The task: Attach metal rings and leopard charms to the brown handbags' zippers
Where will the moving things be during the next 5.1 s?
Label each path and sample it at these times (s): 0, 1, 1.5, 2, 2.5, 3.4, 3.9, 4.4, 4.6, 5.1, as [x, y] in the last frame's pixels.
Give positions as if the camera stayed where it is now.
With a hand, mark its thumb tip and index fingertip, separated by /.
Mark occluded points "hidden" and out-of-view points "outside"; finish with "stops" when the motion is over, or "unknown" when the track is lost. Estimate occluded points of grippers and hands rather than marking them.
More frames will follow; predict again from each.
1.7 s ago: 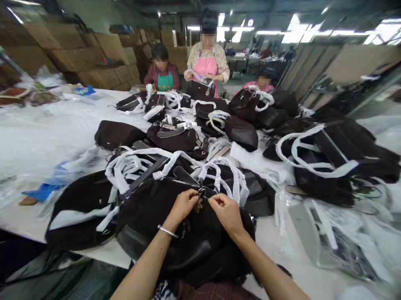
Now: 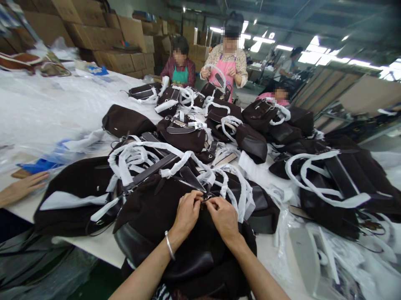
leopard charm with braided cord: hidden hidden [196, 217] [196, 215] [198, 211] [198, 211] hidden hidden hidden [207, 200]
right hand: [209, 201]/[208, 204] [206, 201]/[203, 203] [207, 203]/[204, 205] [208, 204]/[207, 210] [210, 206]/[209, 212] [205, 202]/[205, 205] [210, 203]/[208, 196] [217, 204]/[214, 199] [212, 207]/[210, 205] [217, 208]/[216, 211]

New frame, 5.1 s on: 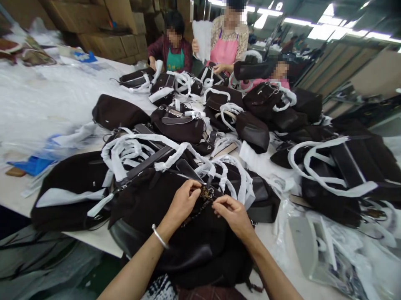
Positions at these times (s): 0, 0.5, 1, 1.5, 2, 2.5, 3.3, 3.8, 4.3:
leopard charm with braided cord: [204, 194] [205, 201] [211, 207] [203, 202] [205, 195] hidden hidden hidden hidden
left hand: [200, 190]/[203, 188] [205, 196]/[206, 194] [207, 195]/[205, 200] [205, 188]/[206, 193] [202, 190]/[203, 194] [205, 188]/[205, 193] [203, 186]/[205, 189] [204, 188]/[206, 187] [203, 188]/[204, 189]
right hand: [214, 203]/[213, 205] [221, 195]/[219, 197] [217, 193]/[216, 198] [211, 193]/[211, 198] [211, 190]/[208, 192] [210, 190]/[208, 192] [212, 186]/[211, 186] [209, 185]/[206, 186] [211, 185]/[205, 185]

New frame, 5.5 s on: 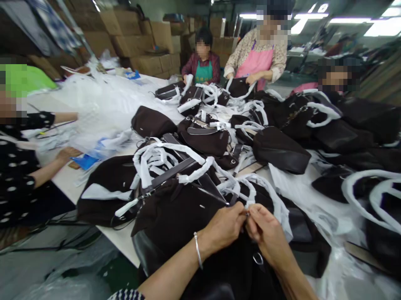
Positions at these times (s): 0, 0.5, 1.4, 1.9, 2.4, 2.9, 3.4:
left hand: [244, 215]/[246, 220] [237, 207]/[236, 208] [232, 206]/[232, 215] stops

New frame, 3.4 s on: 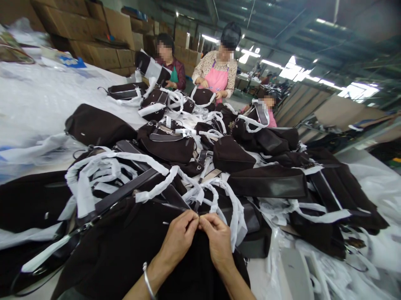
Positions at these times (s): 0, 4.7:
dark brown handbag with wrapped handles: [141, 250] [152, 298]
left hand: [198, 218]/[200, 229] [132, 209]/[133, 202]
right hand: [202, 218]/[201, 224] outside

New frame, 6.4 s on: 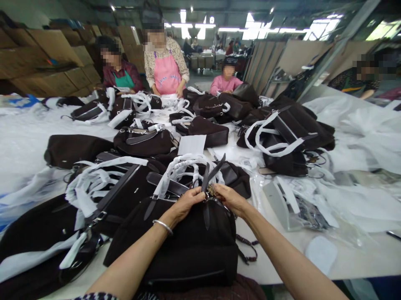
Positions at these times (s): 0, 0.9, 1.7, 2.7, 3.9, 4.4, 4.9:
leopard charm with braided cord: [209, 193] [195, 213] [194, 210] [186, 200] stops
right hand: [213, 184]/[209, 189] outside/[184, 275] [258, 235]/[258, 237] [278, 211]/[273, 203] [262, 230]/[262, 205] [262, 230]/[260, 204] [259, 222]/[259, 204]

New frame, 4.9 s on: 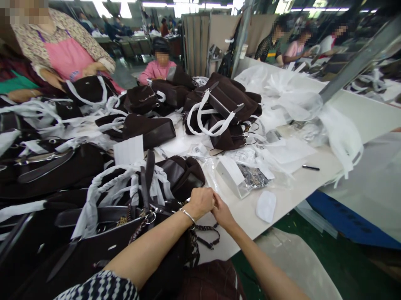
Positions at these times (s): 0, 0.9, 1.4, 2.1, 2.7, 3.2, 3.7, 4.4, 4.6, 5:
leopard charm with braided cord: [125, 222] [125, 222] [125, 222] [134, 220] [143, 227] [142, 233] [143, 231] [141, 230] [143, 230] [140, 223]
small metal ring: hidden [152, 220] [150, 217] [145, 213] [115, 240] [116, 234] [118, 236] [108, 242] [111, 240] [110, 246]
left hand: [211, 198]/[211, 197] [138, 238]/[140, 243] [136, 257]/[140, 250] [112, 257]/[114, 242] [119, 237]/[120, 237] [111, 238]/[117, 234] [109, 240]/[115, 235] [108, 242]/[112, 235] [107, 242]/[114, 236] [111, 244]/[118, 241]
right hand: [212, 208]/[210, 189] [162, 211]/[161, 202] unknown

